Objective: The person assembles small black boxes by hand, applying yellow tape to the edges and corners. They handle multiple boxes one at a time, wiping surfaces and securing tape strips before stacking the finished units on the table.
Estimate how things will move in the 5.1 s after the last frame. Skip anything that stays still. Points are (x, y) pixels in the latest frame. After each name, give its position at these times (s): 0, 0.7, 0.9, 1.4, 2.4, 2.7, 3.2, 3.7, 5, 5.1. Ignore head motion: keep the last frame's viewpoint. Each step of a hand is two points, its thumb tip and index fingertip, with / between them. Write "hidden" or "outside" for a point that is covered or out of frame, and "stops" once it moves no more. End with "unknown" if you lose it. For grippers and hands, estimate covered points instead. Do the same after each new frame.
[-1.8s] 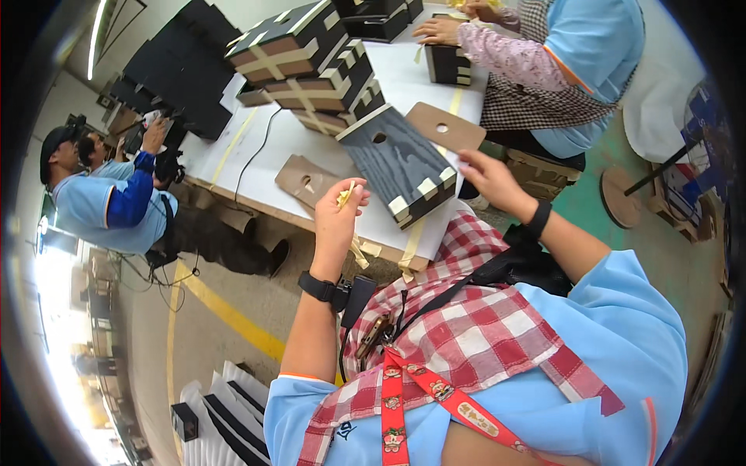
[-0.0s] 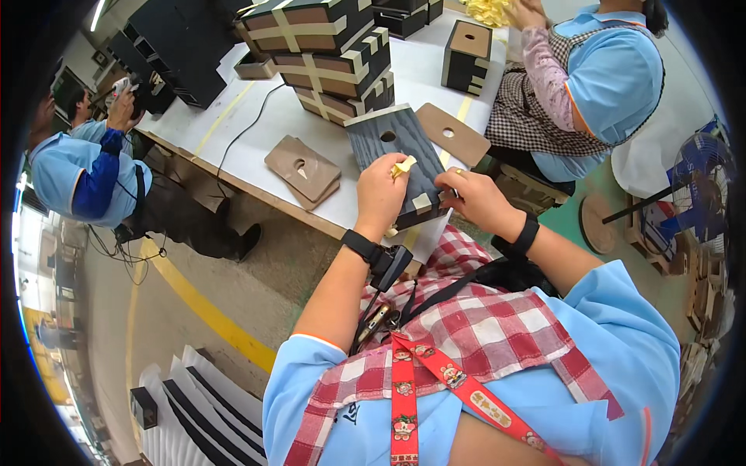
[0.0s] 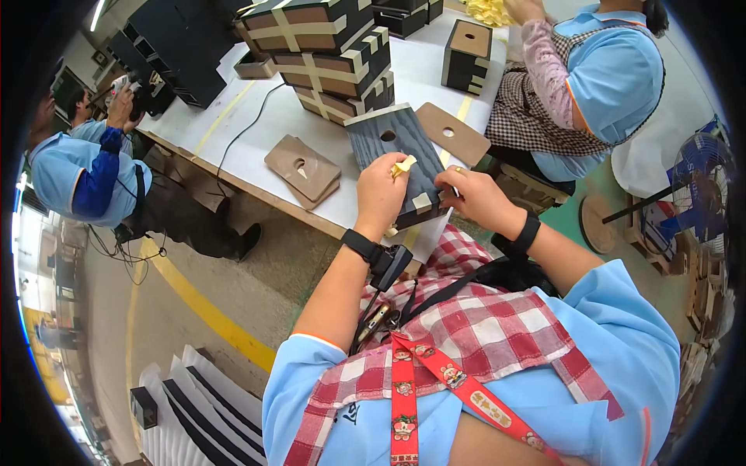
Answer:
crumpled wad of yellow tape: (403, 167) (402, 167) (404, 165) (405, 167) (397, 170) (397, 169) (402, 165) (396, 170) (377, 208) (377, 206)
left hand: (408, 164)/(403, 161) (406, 166)/(403, 161) (407, 164)/(404, 159) (405, 170)/(405, 161) (401, 169)/(399, 163) (400, 169)/(398, 161) (403, 168)/(401, 161) (399, 171)/(398, 164) (400, 204)/(399, 186) (401, 206)/(402, 191)
right hand: (446, 203)/(441, 184) (445, 205)/(438, 187) (443, 205)/(437, 189) (449, 205)/(446, 184) (453, 203)/(453, 198) (443, 210)/(446, 205) (455, 205)/(455, 203) (447, 211)/(444, 206) (428, 215)/(413, 181) (431, 225)/(409, 203)

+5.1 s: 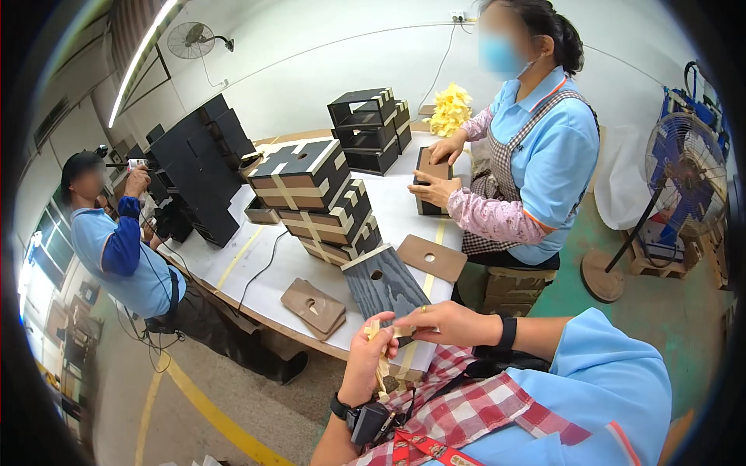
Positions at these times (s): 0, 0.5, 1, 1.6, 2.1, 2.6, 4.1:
crumpled wad of yellow tape: (373, 331) (366, 328) (384, 294) (385, 295) (385, 295) (378, 298) (402, 330)
small piece of yellow masking tape: (407, 323) (407, 323) (402, 321) (407, 312) (403, 322) (412, 306) (411, 304)
left hand: (391, 328)/(392, 316) (381, 322)/(382, 313) (383, 297)/(381, 288) (384, 299)/(381, 290) (384, 298)/(381, 290) (376, 301)/(376, 291) (406, 322)/(405, 304)
right hand: (418, 338)/(396, 324) (424, 298)/(424, 295) (418, 323)/(418, 322) (417, 303)/(418, 301) (422, 321)/(418, 321) (425, 309)/(423, 304) (423, 290)/(412, 286)

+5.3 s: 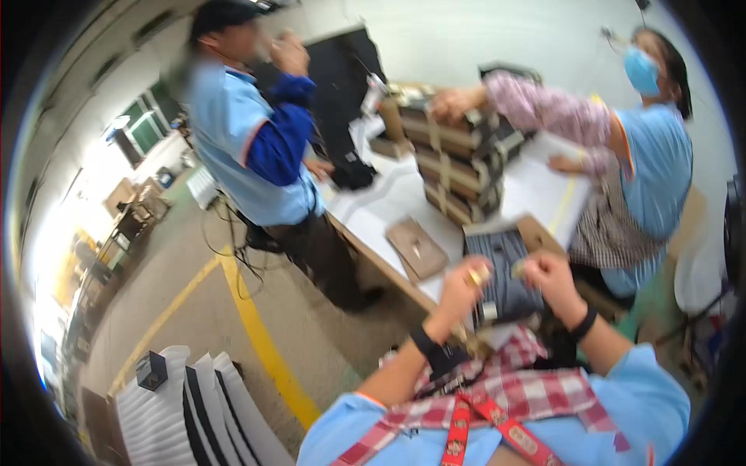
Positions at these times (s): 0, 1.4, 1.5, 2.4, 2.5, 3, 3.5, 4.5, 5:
crumpled wad of yellow tape: (476, 277) (497, 261) (496, 261) (491, 299) (492, 309) (476, 300) (469, 299) (472, 316) (429, 250)
small piece of yellow masking tape: (519, 269) hidden hidden (513, 283) (509, 282) (501, 293) (525, 274) (490, 215) (491, 235)
left hand: (487, 275)/(488, 266) (491, 260)/(496, 255) (491, 261)/(494, 254) (487, 296)/(505, 276) (485, 303)/(507, 281) (488, 299)/(487, 280) (482, 296)/(479, 284) (476, 280)/(498, 293) (448, 243)/(449, 245)
right hand: (526, 266)/(525, 271) (497, 305)/(496, 303) (494, 307)/(496, 306) (523, 276)/(520, 287) (514, 277)/(512, 288) (510, 284)/(499, 277) (531, 270)/(524, 271) (491, 211)/(490, 213) (495, 236)/(498, 229)

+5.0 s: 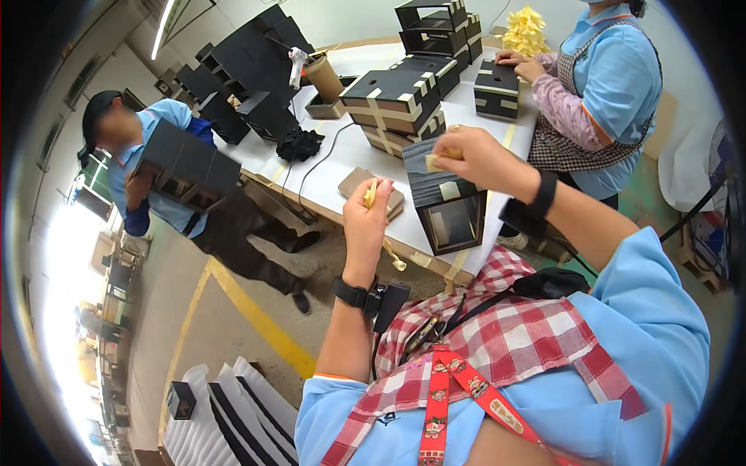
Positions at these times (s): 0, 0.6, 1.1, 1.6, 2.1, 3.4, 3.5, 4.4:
crumpled wad of yellow tape: (371, 193) (423, 168) (420, 168) (423, 168) (422, 169) (417, 170) (419, 170) (312, 334)
small piece of yellow masking tape: (434, 162) (448, 162) (436, 178) (443, 190) (487, 231) (440, 195) (447, 208) (468, 258)
left hand: (387, 181)/(392, 183) (430, 165)/(429, 150) (426, 164)/(426, 150) (426, 171)/(426, 151) (426, 170)/(426, 151) (423, 168)/(425, 151) (423, 169)/(425, 153) (317, 323)/(319, 317)
right hand: (437, 162)/(440, 154) (458, 170)/(454, 168) (446, 179)/(445, 176) (451, 188)/(450, 184) (484, 222)/(487, 219) (448, 196)/(452, 191) (453, 209)/(458, 205) (471, 254)/(471, 261)

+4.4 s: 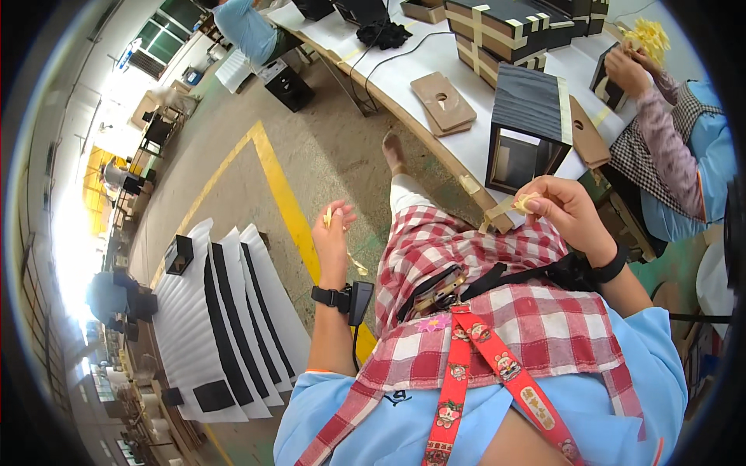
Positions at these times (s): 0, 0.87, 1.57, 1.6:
right hand: (530, 201)/(525, 208) (537, 198)/(530, 204) (544, 203)/(539, 211) (545, 203)/(540, 210)

